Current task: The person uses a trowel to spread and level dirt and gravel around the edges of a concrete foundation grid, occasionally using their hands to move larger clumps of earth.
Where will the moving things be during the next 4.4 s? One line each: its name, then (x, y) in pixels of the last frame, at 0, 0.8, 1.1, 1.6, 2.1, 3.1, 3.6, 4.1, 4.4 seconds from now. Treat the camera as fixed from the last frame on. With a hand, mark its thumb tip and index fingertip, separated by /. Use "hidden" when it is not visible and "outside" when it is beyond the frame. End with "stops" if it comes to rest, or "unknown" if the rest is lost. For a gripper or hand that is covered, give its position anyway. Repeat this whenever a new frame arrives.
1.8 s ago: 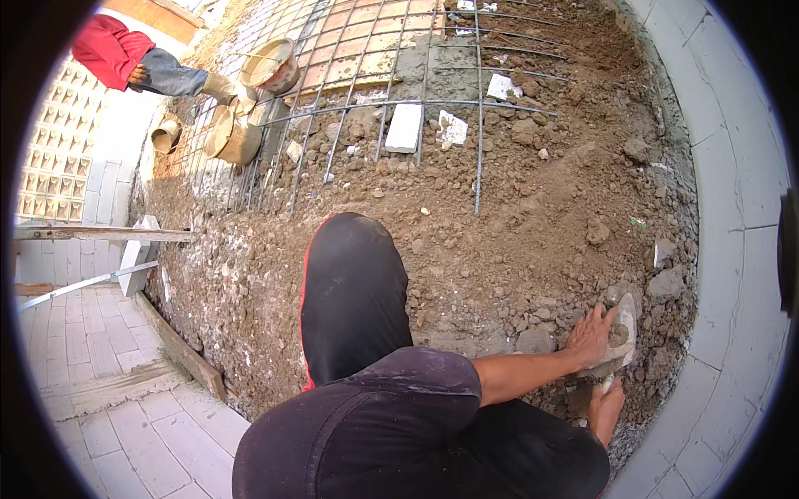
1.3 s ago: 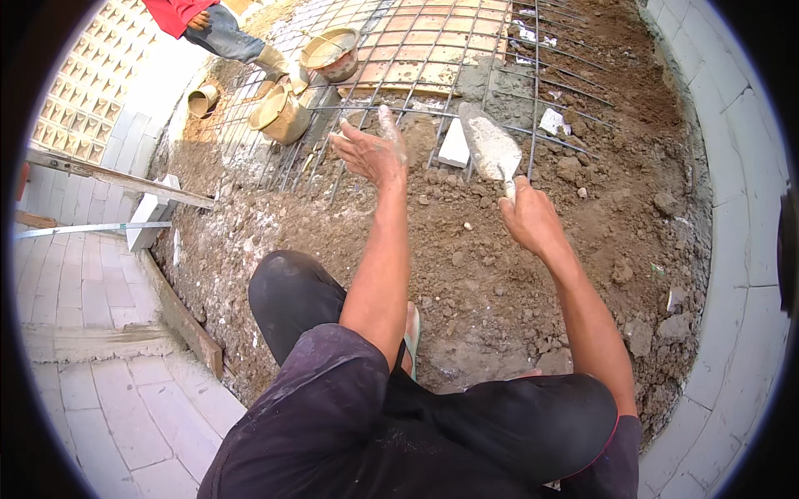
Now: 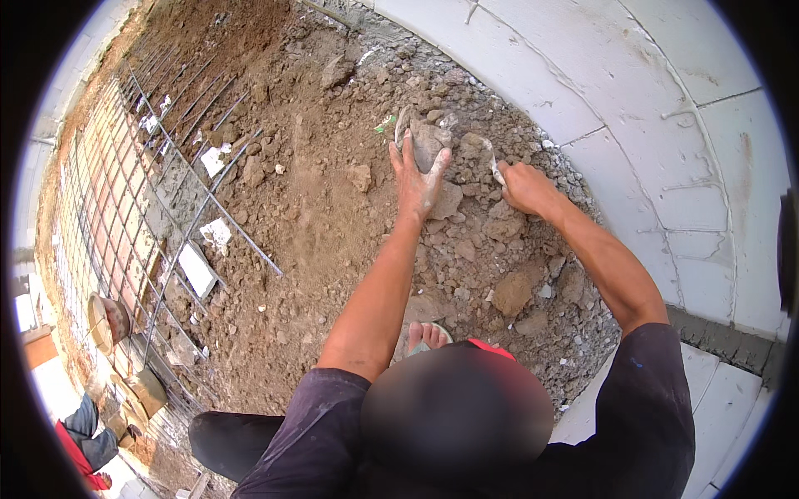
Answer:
metal trowel: (492, 162) (170, 300) (345, 170) (521, 257) (517, 194) (160, 304) (495, 97) (475, 73) (421, 164)
left hand: (442, 158)/(393, 139) (140, 348)/(156, 370) (223, 310)/(217, 326) (387, 273)/(355, 259) (417, 244)/(376, 229) (133, 376)/(157, 386) (320, 301)/(297, 304) (336, 228)/(307, 217) (371, 168)/(339, 171)
right hand: (512, 186)/(509, 174) (206, 302)/(209, 286) (385, 220)/(389, 203) (520, 301)/(530, 284) (522, 227)/(529, 215) (203, 313)/(205, 297) (507, 140)/(513, 128) (507, 130)/(511, 117) (449, 194)/(447, 188)

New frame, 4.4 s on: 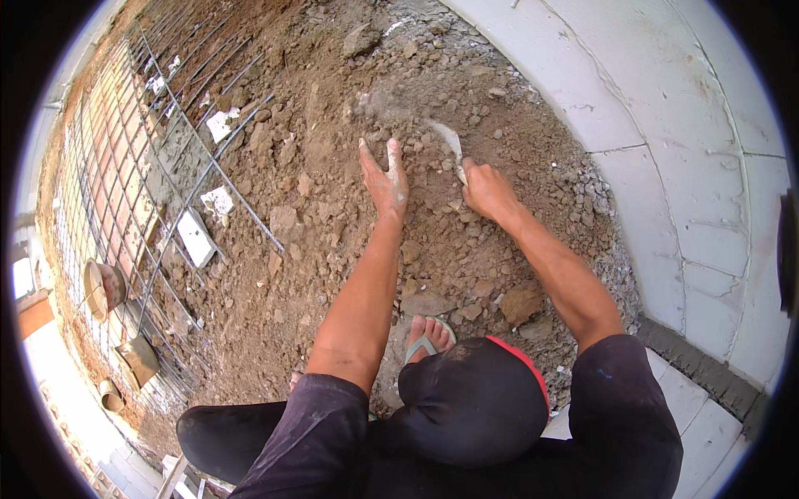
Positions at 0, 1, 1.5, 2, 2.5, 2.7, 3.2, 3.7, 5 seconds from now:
metal trowel: (449, 143) (182, 312) (326, 176) (368, 261) (191, 309) (251, 153) (322, 208) (309, 300) (333, 284)
pinkish angular stone: (285, 222) (285, 222) (285, 222) (285, 222) (285, 222) (285, 222) (285, 222) (285, 222) (272, 317)
left hand: (397, 141)/(360, 141) (161, 372)/(168, 372) (320, 291)/(292, 297) (343, 265)/(313, 272) (174, 377)/(176, 392) (213, 329)/(209, 340) (315, 246)/(286, 255) (286, 287)/(271, 290) (284, 316)/(266, 323)
right hand: (476, 180)/(473, 173) (227, 333)/(230, 318) (363, 187)/(364, 182) (401, 284)/(400, 272) (230, 311)/(228, 292) (286, 154)/(287, 145) (354, 212)/(348, 204) (328, 324)/(331, 307) (370, 298)/(375, 290)

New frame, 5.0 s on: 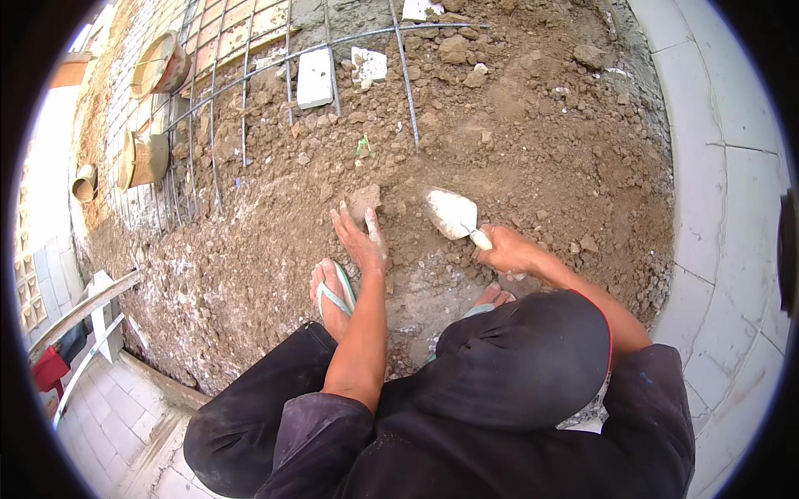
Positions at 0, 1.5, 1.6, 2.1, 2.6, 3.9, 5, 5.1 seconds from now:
metal trowel: (453, 215) (492, 123) (449, 156) (474, 97) (413, 133) (420, 185) outside outside
left hand: (369, 209)/(340, 203) (283, 179)/(274, 137) (229, 185)/(216, 145) (277, 221)/(249, 213) (269, 245)/(243, 240) (274, 238)/(247, 232) stops
right hand: (482, 251)/(484, 247) (492, 155)/(502, 148) (474, 188)/(483, 180) (510, 145)/(519, 129) (431, 188)/(445, 172) (405, 200)/(409, 206) (425, 10)/(447, 8) outside

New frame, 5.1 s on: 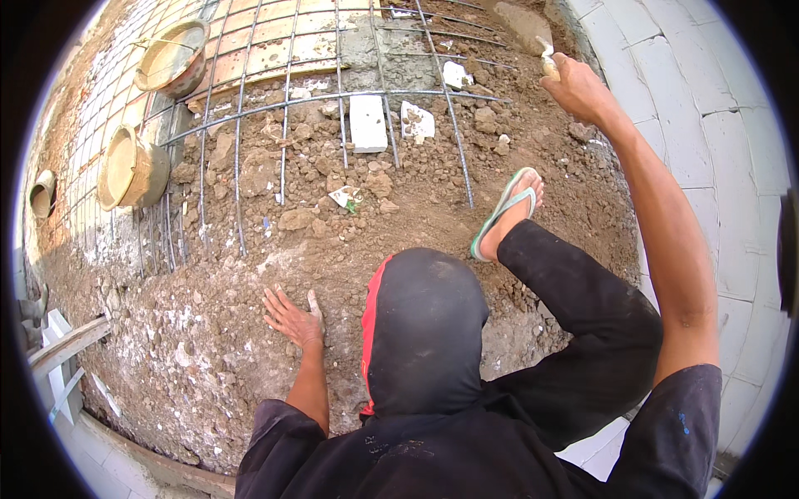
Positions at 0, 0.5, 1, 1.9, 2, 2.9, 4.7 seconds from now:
metal trowel: (528, 30) (424, 165) (378, 207) (424, 240) (417, 225) (348, 240) (330, 130)
right hand: (547, 81)/(555, 75) (430, 194)/(441, 195) (387, 249)/(398, 238) (471, 242)/(470, 221) (473, 230)/(468, 208) (385, 230)/(398, 219) (346, 151)/(358, 149)

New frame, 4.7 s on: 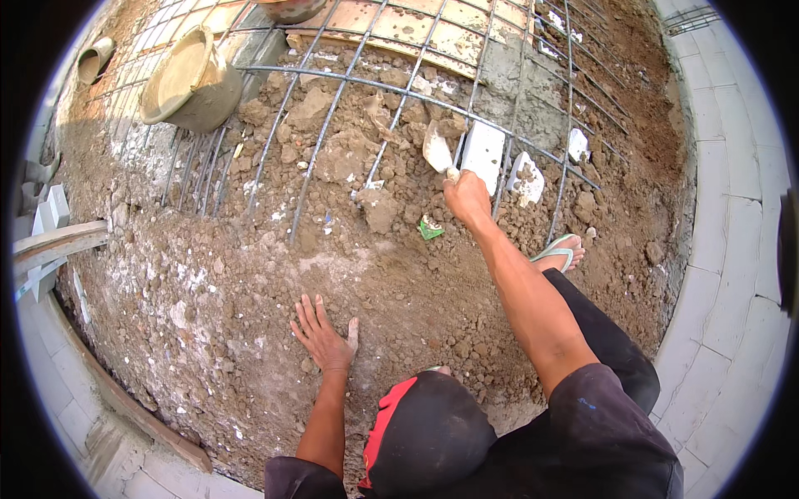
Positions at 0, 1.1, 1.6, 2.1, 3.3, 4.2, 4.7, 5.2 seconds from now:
metal trowel: (437, 150) (447, 114) (439, 138) (345, 185) (401, 103) (462, 57) (414, 53) (405, 45)
large gray-brown lump of earth: (343, 156) (343, 156) (343, 156) (343, 156) (339, 92) (392, 65) (372, 69) (366, 64)
right hand: (447, 183)/(456, 183) (448, 130)/(457, 132) (439, 172)/(451, 166) (386, 189)/(395, 187) (446, 126)/(454, 115) (490, 92)/(501, 82) (439, 75)/(442, 70) (449, 66)/(448, 65)

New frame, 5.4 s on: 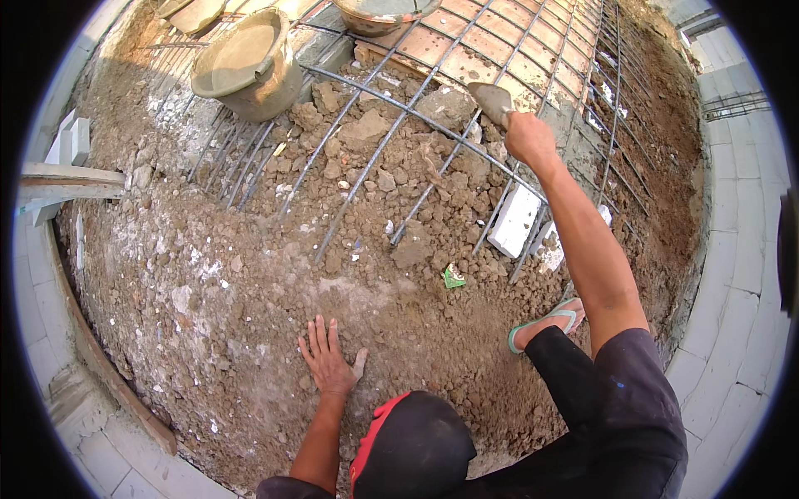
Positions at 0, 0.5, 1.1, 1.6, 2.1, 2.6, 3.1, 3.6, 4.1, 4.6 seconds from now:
metal trowel: (493, 104) (469, 124) (408, 130) (358, 124) (370, 128) (362, 119) (359, 102) (324, 114) (454, 164) (455, 287)
right hand: (514, 131)/(514, 131) (481, 156)/(483, 154) (402, 154)/(411, 153) (366, 145)/(376, 147) (372, 161)/(380, 163) (365, 143)/(372, 139) (361, 129)/(370, 127) (344, 144)/(345, 138) (456, 190)/(461, 192) (482, 341)/(484, 311)

